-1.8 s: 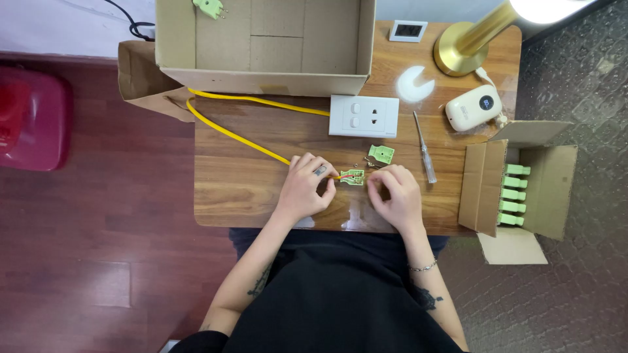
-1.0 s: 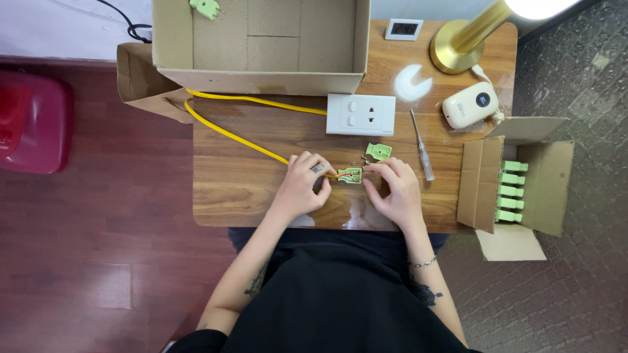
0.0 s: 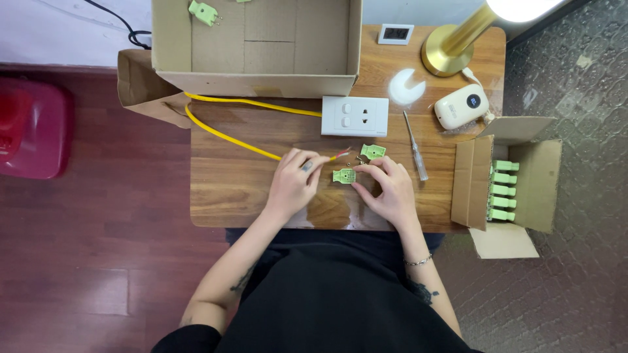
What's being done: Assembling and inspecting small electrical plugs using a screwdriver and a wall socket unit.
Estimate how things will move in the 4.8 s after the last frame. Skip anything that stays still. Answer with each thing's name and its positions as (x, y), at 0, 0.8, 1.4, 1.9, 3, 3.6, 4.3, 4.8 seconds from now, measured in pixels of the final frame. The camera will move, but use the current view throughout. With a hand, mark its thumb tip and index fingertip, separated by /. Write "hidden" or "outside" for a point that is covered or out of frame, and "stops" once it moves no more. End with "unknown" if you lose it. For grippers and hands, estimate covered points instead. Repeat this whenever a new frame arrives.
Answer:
left hand: (318, 165)/(327, 162) (331, 148)/(337, 146) (343, 184)/(341, 168) stops
right hand: (355, 184)/(355, 170) (354, 183)/(355, 169) (369, 173)/(367, 168) (369, 171)/(369, 171) (354, 180)/(354, 180) (373, 166)/(371, 166) (361, 171)/(361, 173) (361, 170)/(360, 171)

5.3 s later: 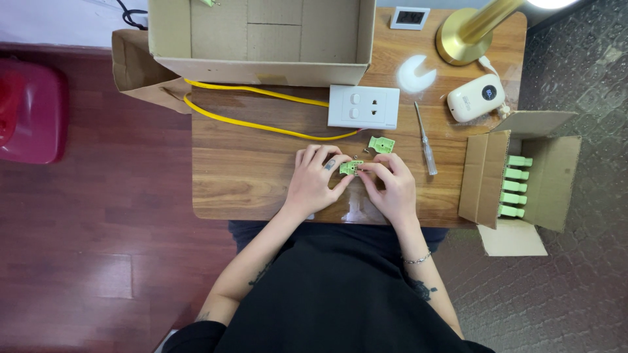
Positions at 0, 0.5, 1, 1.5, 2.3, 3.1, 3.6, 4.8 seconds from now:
green plug cover: (382, 144) (382, 144) (382, 142) (385, 150) (381, 155) (352, 170) (351, 171) hidden
left hand: (349, 178)/(348, 162) (350, 178)/(349, 162) (350, 178)/(348, 162) (350, 178)/(349, 162) (349, 179)/(350, 162) (346, 182)/(350, 159) (350, 179)/(350, 163) (354, 161)/(350, 158)
right hand: (360, 170)/(361, 168) (364, 170)/(364, 164) (385, 153)/(387, 140) (394, 155)/(393, 146) (382, 166)/(389, 147) (358, 179)/(356, 163) (358, 179)/(357, 166) (360, 179)/(362, 165)

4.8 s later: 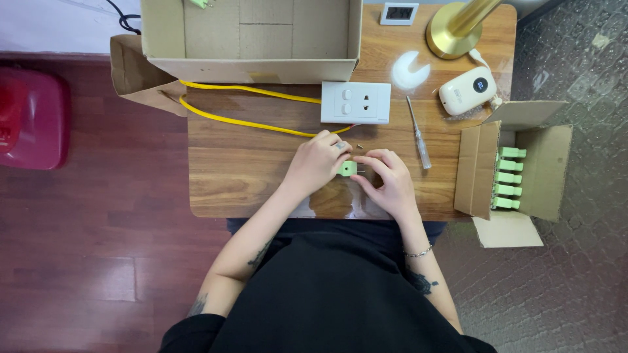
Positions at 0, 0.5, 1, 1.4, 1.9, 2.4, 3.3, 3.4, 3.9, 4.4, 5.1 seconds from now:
green plug body: (347, 169) (347, 168) (350, 169) (350, 168) (348, 168) (342, 141) stops
clear-handled screwdriver: (419, 135) (419, 135) (419, 135) (419, 135) (419, 135) (419, 135) (419, 135) (419, 135) (419, 135) (420, 136) (400, 160)
small brass screw: (359, 146) (359, 146) (359, 146) (359, 146) (359, 146) (359, 146) (356, 146) (353, 146) (346, 143) hidden hidden
left hand: (348, 156)/(344, 154) (345, 154)/(342, 151) (344, 171)/(342, 168) (344, 177)/(344, 169) (338, 177)/(343, 171) (333, 150)/(337, 137) (338, 148)/(342, 137) stops
right hand: (354, 175)/(355, 160) (354, 174)/(355, 160) (354, 175)/(355, 160) (353, 174)/(354, 160) (354, 175)/(355, 159) (369, 154)/(367, 148) (360, 144)/(357, 147) (356, 143)/(354, 145) (350, 142)/(348, 143) (417, 148)/(424, 138) (407, 172)/(412, 167)

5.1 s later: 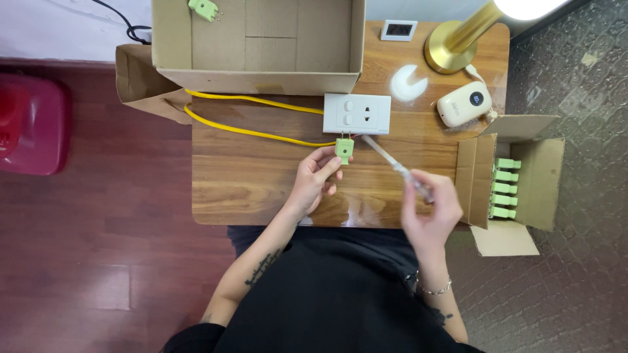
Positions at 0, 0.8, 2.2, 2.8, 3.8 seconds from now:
clear-handled screwdriver: (399, 169) (381, 179) stops
right hand: (406, 181)/(411, 176) (388, 186)/(388, 176) (389, 178)/(389, 158) (386, 177)/(393, 157) (384, 184)/(387, 172)

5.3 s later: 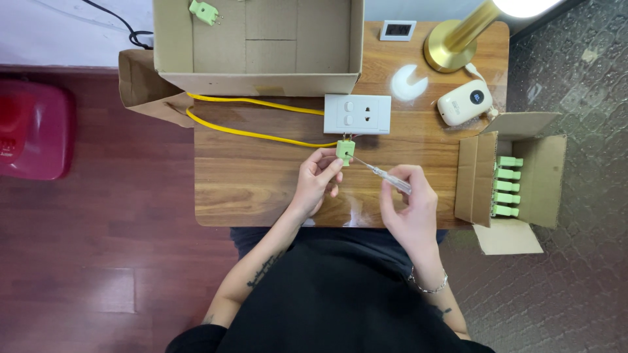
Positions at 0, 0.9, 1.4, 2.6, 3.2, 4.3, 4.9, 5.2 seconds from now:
green plug body: (345, 151) (347, 153) (347, 154) (348, 154) (347, 155) (340, 148) (314, 146) (322, 123)
clear-handled screwdriver: (383, 174) (383, 175) (379, 176) (374, 180) (373, 184) (403, 147) (421, 164) (421, 164)
left hand: (343, 160)/(344, 151) (344, 161)/(345, 152) (344, 163)/(344, 153) (345, 162)/(345, 151) (345, 163)/(345, 152) (338, 157)/(338, 147) (316, 155)/(310, 135) (326, 127)/(320, 112)
right hand: (384, 182)/(387, 175) (381, 181)/(391, 178) (389, 184)/(392, 184) (380, 184)/(382, 180) (379, 180)/(384, 181) (403, 160)/(412, 158) (387, 129)/(391, 125) (358, 114)/(359, 109)

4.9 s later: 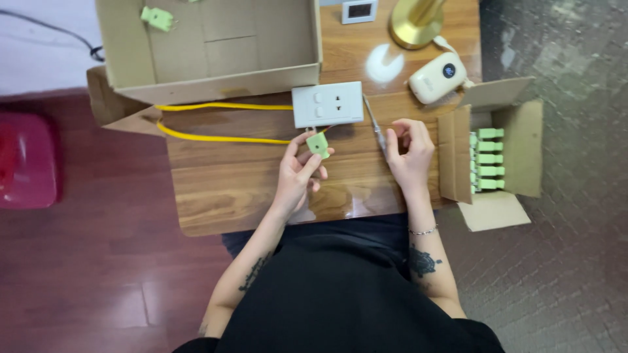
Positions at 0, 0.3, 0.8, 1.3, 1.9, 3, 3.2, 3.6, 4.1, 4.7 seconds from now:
green plug body: (318, 145) (325, 123) (443, 69) (424, 67) (433, 83) hidden hidden hidden hidden hidden
green two-pin plug: hidden (61, 10) (61, 10) (61, 10) (61, 10) (61, 10) (254, 1) outside outside (342, 95)
left hand: (320, 155)/(313, 134) (329, 127)/(323, 112) (427, 61)/(433, 59) (384, 75)/(400, 80) (403, 83)/(417, 74) (244, 26)/(251, 24) (240, 21)/(251, 26) (252, 6)/outside (247, 3)/outside (337, 124)/(326, 103)
right hand: (390, 129)/(395, 125) (362, 114)/(363, 110) (344, 91)/(346, 85) (344, 84)/(345, 79) (349, 95)/(349, 89) (438, 166)/(436, 161) (439, 165)/(436, 161) (438, 151)/(436, 146) (438, 142)/(435, 137) (439, 134)/(436, 129)

